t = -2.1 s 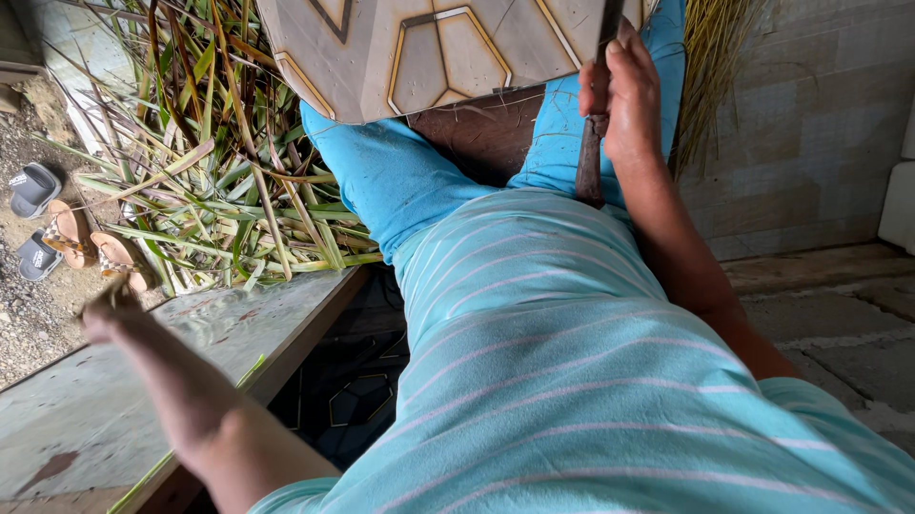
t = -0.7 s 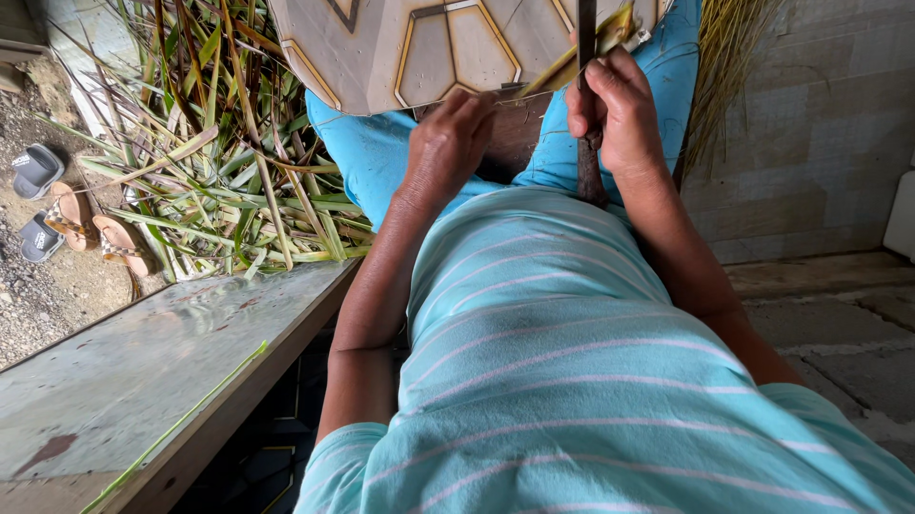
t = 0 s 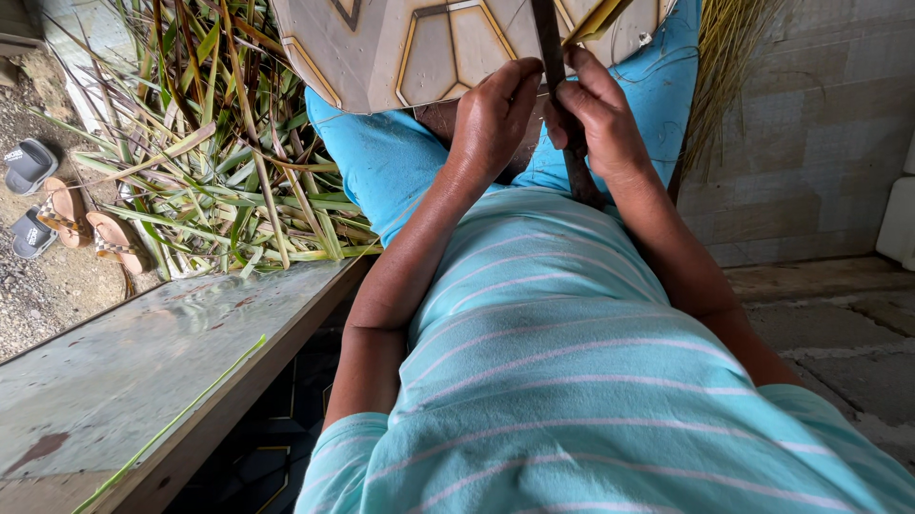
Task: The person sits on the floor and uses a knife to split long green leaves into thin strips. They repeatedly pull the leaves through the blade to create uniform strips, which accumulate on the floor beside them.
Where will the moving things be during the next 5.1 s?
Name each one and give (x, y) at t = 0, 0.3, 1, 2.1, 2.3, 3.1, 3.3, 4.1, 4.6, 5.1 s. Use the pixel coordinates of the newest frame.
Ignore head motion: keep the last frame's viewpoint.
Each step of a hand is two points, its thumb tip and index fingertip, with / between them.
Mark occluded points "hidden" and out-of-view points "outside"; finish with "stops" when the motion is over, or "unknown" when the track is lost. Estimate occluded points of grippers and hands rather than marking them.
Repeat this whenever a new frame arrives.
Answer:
long dark knife: (553, 71) (551, 74) (560, 79) (575, 68) (541, 74) (554, 73) (527, 73) (524, 77) (609, 65) (626, 65)
thin yellowish leaf rib: (550, 83) (543, 91) (508, 123) (475, 113) (523, 101) (497, 130) (486, 137) (518, 115) (580, 59) (634, 41)
left hand: (534, 80)/(540, 69) (530, 87)/(538, 76) (494, 138)/(505, 129) (461, 136)/(472, 127) (509, 93)/(520, 89) (471, 163)/(480, 155) (449, 183)/(460, 173) (512, 150)/(516, 136) (476, 96)/(472, 96) (511, 177)/(496, 144)
right hand: (557, 83)/(540, 65) (553, 90)/(536, 83) (556, 85)/(550, 93) (576, 67)/(578, 22) (545, 88)/(531, 55) (554, 79)/(534, 66) (535, 89)/(514, 77) (543, 113)/(541, 105) (590, 70)/(578, 68) (597, 73)/(588, 70)

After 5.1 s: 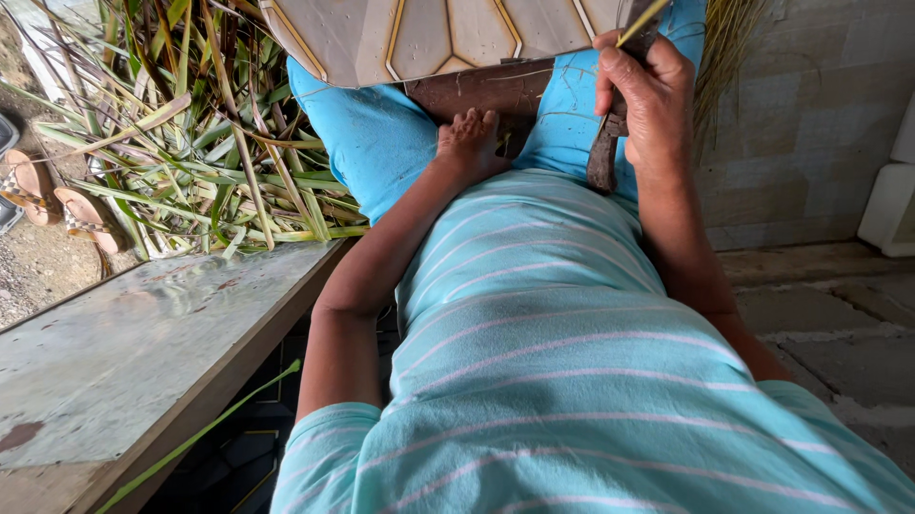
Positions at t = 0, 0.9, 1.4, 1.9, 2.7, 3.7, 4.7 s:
long dark knife: (636, 43) (656, 21) (761, 10) (808, 114) outside outside outside
thin yellowish leaf rib: (646, 17) (798, 28) outside (891, 17) hidden hidden hidden
small yellow-green leaf scrap: (503, 143) (599, 96) (419, 81) (11, 207) hidden hidden hidden
left hand: (507, 160)/(491, 124) (612, 114)/(607, 112) (431, 98)/(434, 71) (49, 206)/(26, 209) outside outside outside
right hand: (605, 51)/(596, 47) (628, 27)/(622, 25) (721, 17)/(720, 20) (774, 111)/(778, 118) outside outside outside

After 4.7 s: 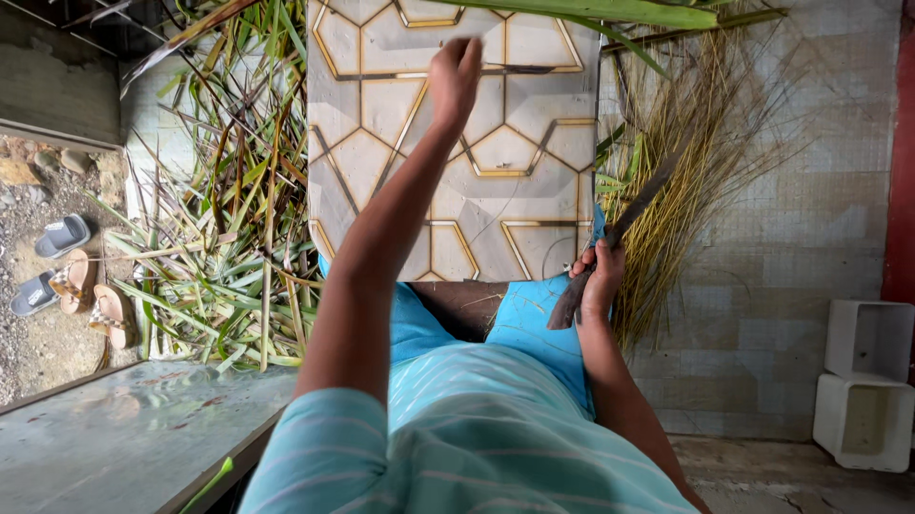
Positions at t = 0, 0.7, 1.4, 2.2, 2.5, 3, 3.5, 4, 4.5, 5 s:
long dark knife: (632, 211) (640, 205) (630, 225) (620, 237) (623, 233) (623, 226) (642, 238) (509, 248) (453, 287) (483, 271)
long green leaf: (572, 7) outside (329, 273) (211, 357) (236, 394) (468, 212) (472, 193) (476, 223) (494, 279) (526, 277)
left hand: (475, 45)/(475, 66) outside (408, 222)/(397, 213) (322, 223)/(327, 211) (444, 381)/(455, 394) (480, 298)/(484, 287) (484, 254)/(453, 216) (466, 258)/(469, 250) (462, 302)/(457, 303) (474, 299)/(477, 291)
right hand: (600, 242)/(600, 244) (605, 241)/(603, 240) (615, 240)/(612, 250) (608, 245)/(607, 251) (607, 242)/(608, 252) (610, 237)/(610, 245) (617, 260)/(620, 248) (527, 290)/(519, 267) (473, 325)/(470, 279) (498, 299)/(492, 287)

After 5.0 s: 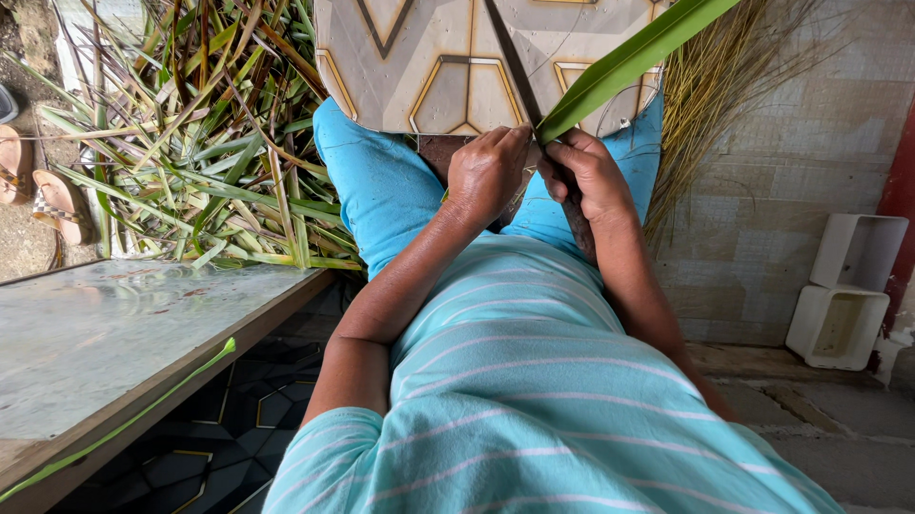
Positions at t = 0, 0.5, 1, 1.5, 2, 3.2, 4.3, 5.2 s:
long dark knife: (532, 111) (557, 99) (632, 89) (653, 97) (691, 86) (592, 98) (582, 113) (636, 104)
long green leaf: (636, 57) (637, 69) (607, 79) (523, 89) (454, 82) (545, 89) (615, 93) (516, 129)
left hand: (521, 144)/(526, 134) (514, 156)/(522, 142) (407, 144)/(407, 138) (281, 137)/(286, 130) (167, 149)/(181, 143) (529, 138)/(536, 115) (523, 177)/(539, 128) (389, 206)/(389, 175)
right hand: (548, 146)/(539, 135) (564, 124)/(556, 134) (628, 86)/(627, 101) (662, 70)/(658, 77) (703, 55)/(700, 51) (598, 127)/(587, 97) (581, 126)/(566, 123) (637, 86)/(627, 79)

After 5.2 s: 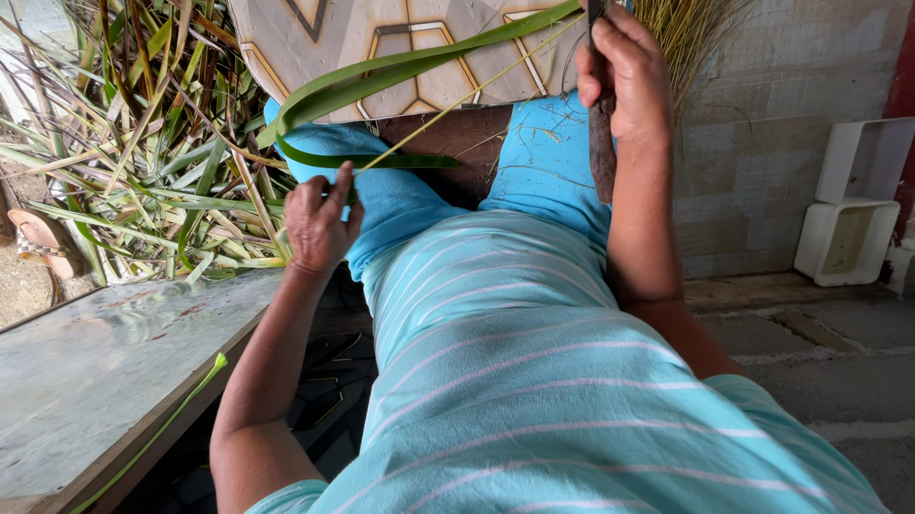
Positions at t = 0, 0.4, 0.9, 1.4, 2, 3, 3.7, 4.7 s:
long dark knife: (598, 43) (613, 43) (690, 44) (593, 51) (555, 64) (512, 87) (553, 49) (539, 57)
long green leaf: (472, 93) (441, 99) (410, 110) (265, 104) (467, 105) (527, 77) (520, 97) (457, 83)
left hand: (355, 196)/(347, 165) (285, 210)/(279, 186) (155, 248)/(158, 229) (215, 129)/(204, 124) (502, 164)/(508, 127) (485, 132)/(493, 114) (452, 187)/(459, 175) (431, 155)/(446, 158)
right hand: (596, 23)/(584, 15) (620, 9)/(622, 28) outside/(710, 6) (590, 44)/(589, 43) (552, 65)/(566, 74) (522, 107)/(524, 112) (553, 56)/(549, 7) (537, 69)/(532, 28)

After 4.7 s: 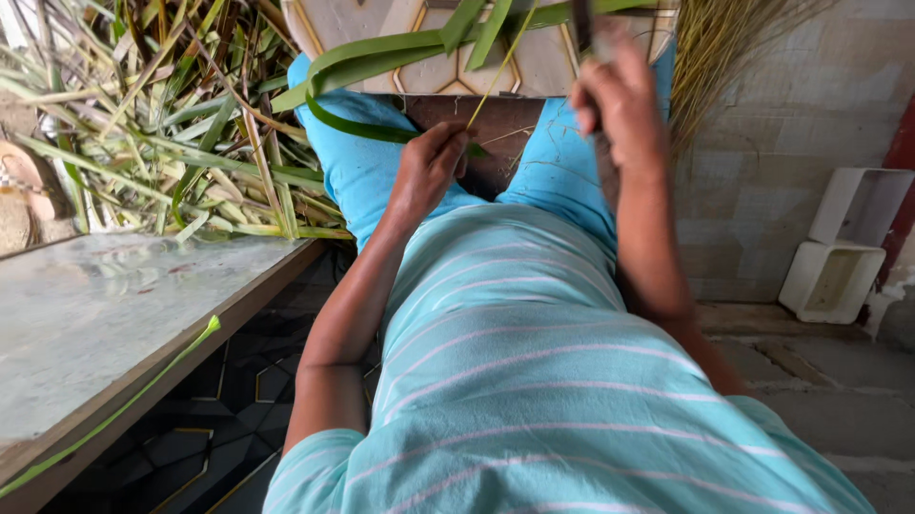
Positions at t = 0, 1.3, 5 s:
long dark knife: (588, 54) (590, 36) (711, 111)
left hand: (462, 138)/(476, 143) (515, 94)/(524, 78) unknown
right hand: (585, 66)/(586, 24) (590, 78)/(595, 84) (681, 136)/(678, 142)

